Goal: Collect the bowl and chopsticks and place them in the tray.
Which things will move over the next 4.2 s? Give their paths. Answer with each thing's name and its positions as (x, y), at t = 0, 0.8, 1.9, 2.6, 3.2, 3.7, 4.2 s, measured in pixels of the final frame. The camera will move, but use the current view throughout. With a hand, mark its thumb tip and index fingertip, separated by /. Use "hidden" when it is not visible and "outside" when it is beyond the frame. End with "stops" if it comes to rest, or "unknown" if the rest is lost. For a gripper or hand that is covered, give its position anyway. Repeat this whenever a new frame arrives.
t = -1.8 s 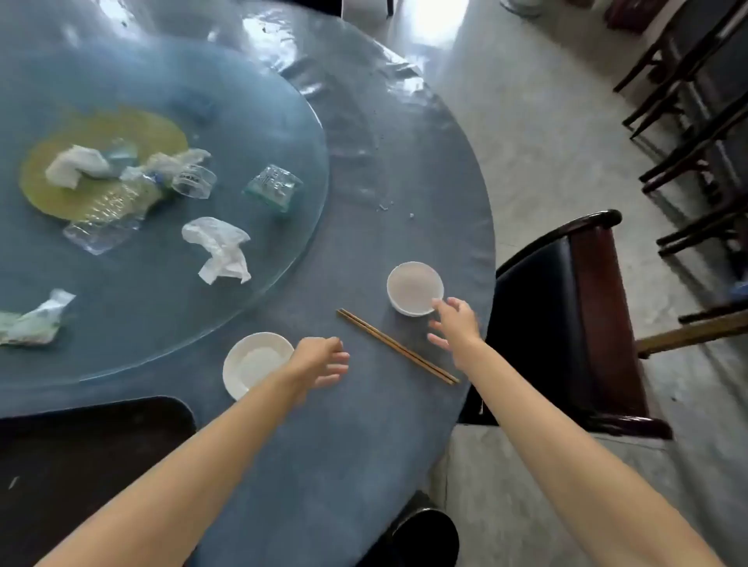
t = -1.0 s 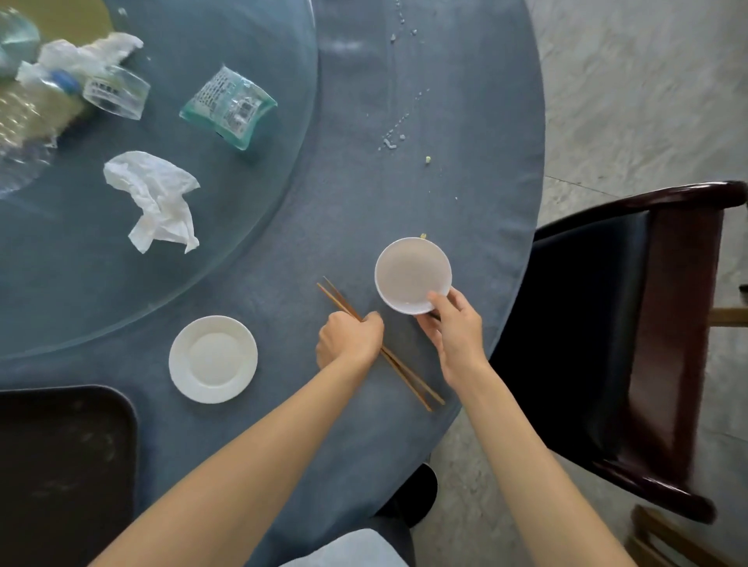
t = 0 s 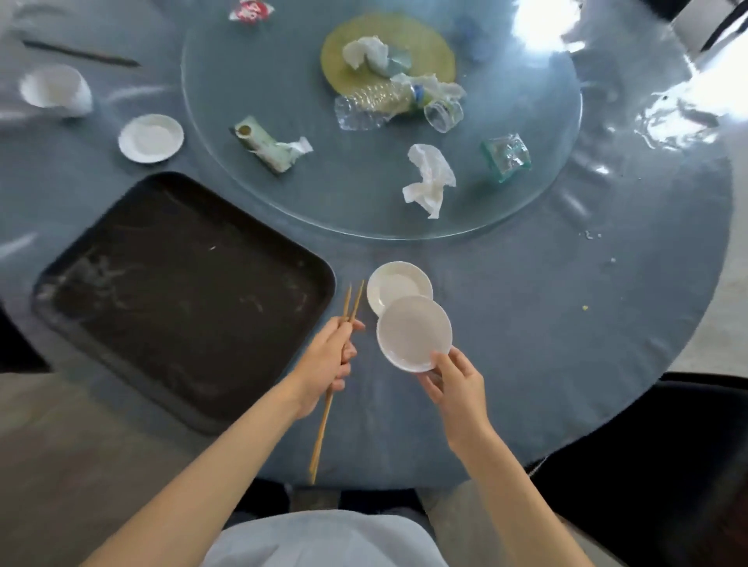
white bowl: (414, 333) (35, 370) outside outside outside outside (43, 64)
pair of wooden chopsticks: (335, 376) outside outside outside outside outside (55, 26)
left hand: (348, 325)/(363, 333) outside outside outside outside outside (89, 39)/(95, 50)
right hand: (432, 360)/(426, 347) (65, 386)/(65, 377) outside outside outside outside (28, 86)/(54, 94)

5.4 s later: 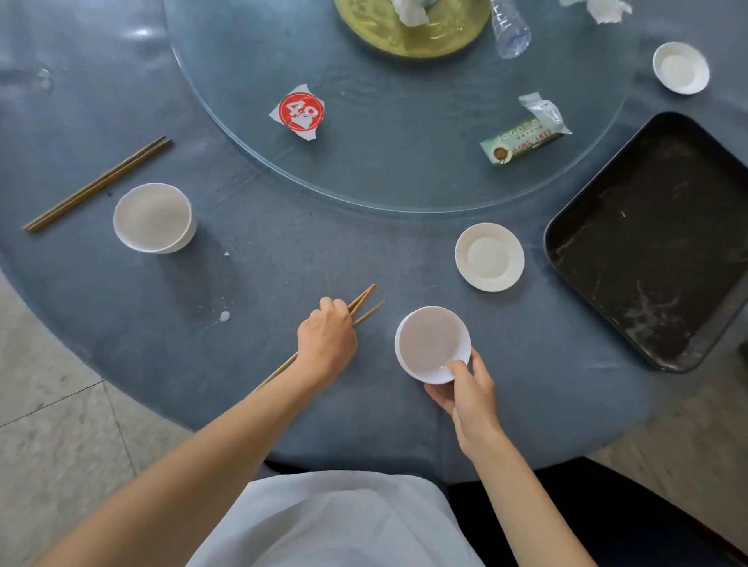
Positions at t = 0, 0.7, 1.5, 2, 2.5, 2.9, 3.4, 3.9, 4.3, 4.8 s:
white bowl: (432, 343) (242, 233) (186, 229) (182, 232) (216, 264) (282, 451) outside outside outside outside
white bowl: (432, 348) (219, 232) hidden hidden hidden hidden hidden hidden hidden hidden
pair of wooden chopsticks: (318, 341) (83, 205) (88, 179) (76, 186) (80, 217) (146, 379) outside outside outside outside
pair of wooden chopsticks: (321, 336) (97, 197) hidden hidden hidden hidden hidden hidden hidden hidden
pair of wooden chopsticks: (98, 184) (98, 184) (93, 175) (75, 187) hidden hidden hidden hidden hidden hidden
left hand: (342, 323)/(339, 323) (109, 179)/(107, 208) (97, 177)/(90, 172) (110, 177)/(97, 171) (129, 187)/(90, 201) (208, 349)/(164, 366) outside outside outside outside
right hand: (450, 365)/(451, 339) (239, 250)/(231, 225) (166, 224)/(179, 204) (163, 235)/(167, 205) (182, 283)/(201, 259) (240, 528)/(272, 493) outside outside outside outside

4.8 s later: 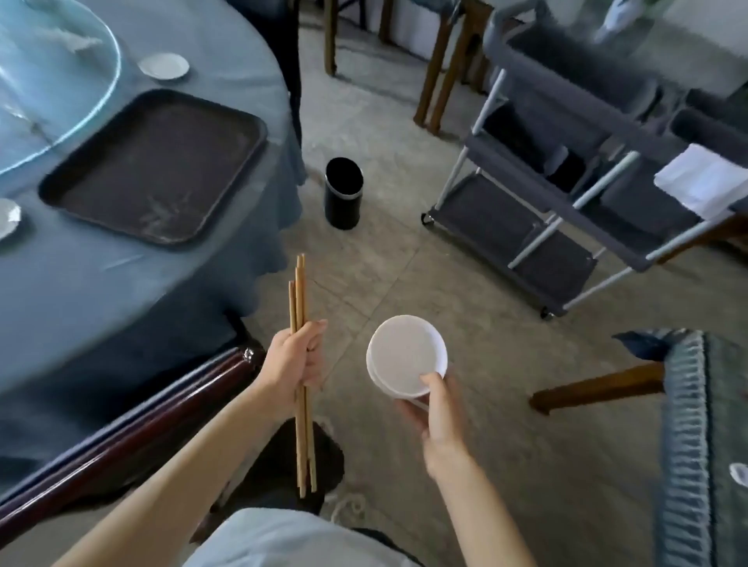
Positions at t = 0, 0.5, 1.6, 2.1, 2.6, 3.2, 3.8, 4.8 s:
white bowl: (407, 355) (289, 214) (73, 192) (57, 163) stops
pair of wooden chopsticks: (302, 374) (249, 241) (102, 219) (37, 177) (58, 122) (111, 117) (163, 180) (162, 177)
left hand: (324, 329)/(305, 347) (235, 207)/(231, 220) (65, 214)/(86, 210) (26, 160)/(35, 163) (43, 102)/(75, 123) (134, 131)/(143, 137) (157, 171)/(141, 186) (162, 176)/(141, 180)
right hand: (423, 380)/(421, 364) (302, 205)/(296, 198) (85, 162)/(75, 163) (42, 112)/(45, 117) (16, 122)/(21, 120) (60, 87)/(81, 97) (151, 159)/(146, 165) (160, 166)/(152, 165)

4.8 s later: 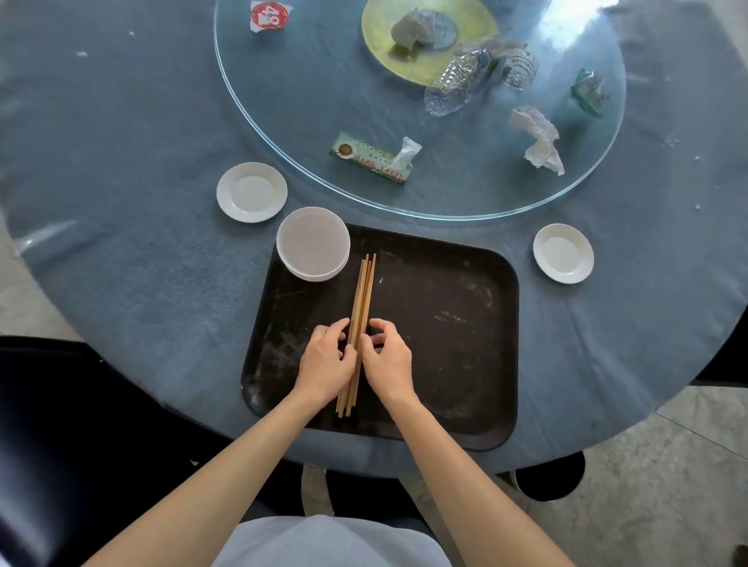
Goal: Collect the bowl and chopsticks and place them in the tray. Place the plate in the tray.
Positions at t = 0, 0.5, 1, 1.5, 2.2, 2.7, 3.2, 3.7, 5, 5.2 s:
pair of wooden chopsticks: (356, 336) (360, 316) stops
small white plate: (563, 254) (563, 254) (563, 254) (563, 254) (563, 254) (568, 253) (575, 242) (457, 292) hidden hidden
small white plate: (251, 192) (251, 192) (250, 190) (286, 161) (566, 237) (564, 253) (570, 242) (454, 291) (302, 346) (302, 346)
left hand: (350, 341)/(344, 314) (235, 264)/(236, 256) (211, 195)/(211, 191) (250, 167)/(250, 153) (535, 236)/(535, 224) (548, 246)/(549, 236) (544, 240)/(547, 226) (429, 291)/(421, 279) (250, 241)/(253, 245) (342, 164)/(333, 146)
right hand: (365, 334)/(372, 317) (375, 208)/(375, 203) (286, 183)/(276, 182) (324, 162)/(322, 156) (604, 248)/(600, 243) (595, 267)/(592, 262) (605, 254)/(601, 251) (493, 285)/(490, 283) (373, 274)/(373, 270) (444, 210)/(450, 200)

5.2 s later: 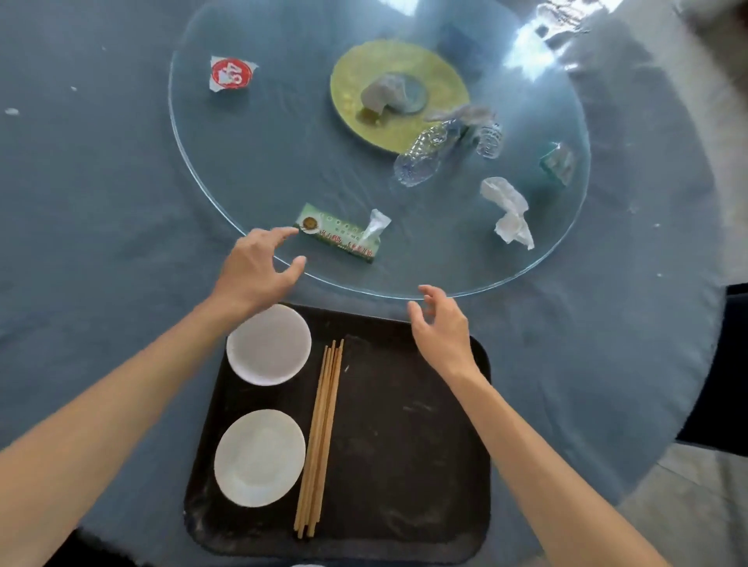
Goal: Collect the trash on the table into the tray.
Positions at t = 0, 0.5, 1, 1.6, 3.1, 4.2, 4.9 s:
large crumpled white tissue: (508, 212) (501, 201) (477, 262) (435, 366) hidden (424, 353) (424, 353)
small clear plastic wrapper: (374, 226) (387, 220) (409, 267) (399, 370) hidden hidden (409, 391)
teal plastic packet: (559, 163) (559, 163) (559, 163) (559, 163) (539, 193) (439, 388) (444, 415)
long crumpled white tissue: (464, 115) (464, 115) (464, 115) (464, 115) (480, 132) (372, 343) (370, 341)
small clear plastic cup: (487, 140) (487, 140) (487, 140) (487, 140) (504, 164) (380, 383) (352, 413)
left hand: (304, 260)/(295, 235) (391, 240)/(396, 228) (401, 271)/(419, 254) (409, 375)/(414, 354) (507, 159)/(507, 153) (397, 407)/(406, 376) (413, 216)/(406, 163)
right hand: (414, 303)/(420, 288) (503, 218)/(522, 193) (493, 284)/(494, 266) (442, 382)/(449, 353) (542, 187)/(551, 175) (440, 401)/(454, 361) (465, 205)/(481, 165)

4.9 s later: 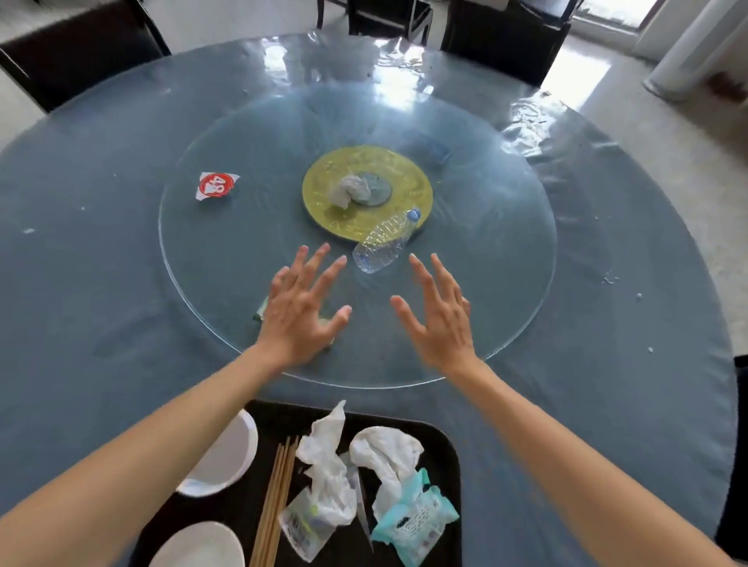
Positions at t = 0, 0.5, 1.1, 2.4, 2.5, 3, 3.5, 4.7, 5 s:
small crumpled white tissue: (348, 191) (352, 186) (348, 187) (359, 479) stops
crushed clear plastic bottle: (386, 241) (386, 241) (386, 241) (386, 241) (386, 241) (400, 250) (401, 268) outside outside
left hand: (347, 310)/(341, 261) (346, 200)/(339, 170) (336, 195)/(343, 188) (363, 495)/(360, 436) (365, 457)/(360, 400) (386, 275)/(378, 227) (387, 287)/(383, 251) outside outside
right hand: (396, 298)/(413, 258) (360, 196)/(360, 166) (363, 191)/(352, 182) (376, 485)/(378, 457) (386, 449)/(389, 420) (434, 270)/(433, 230) (430, 272)/(419, 242) outside outside

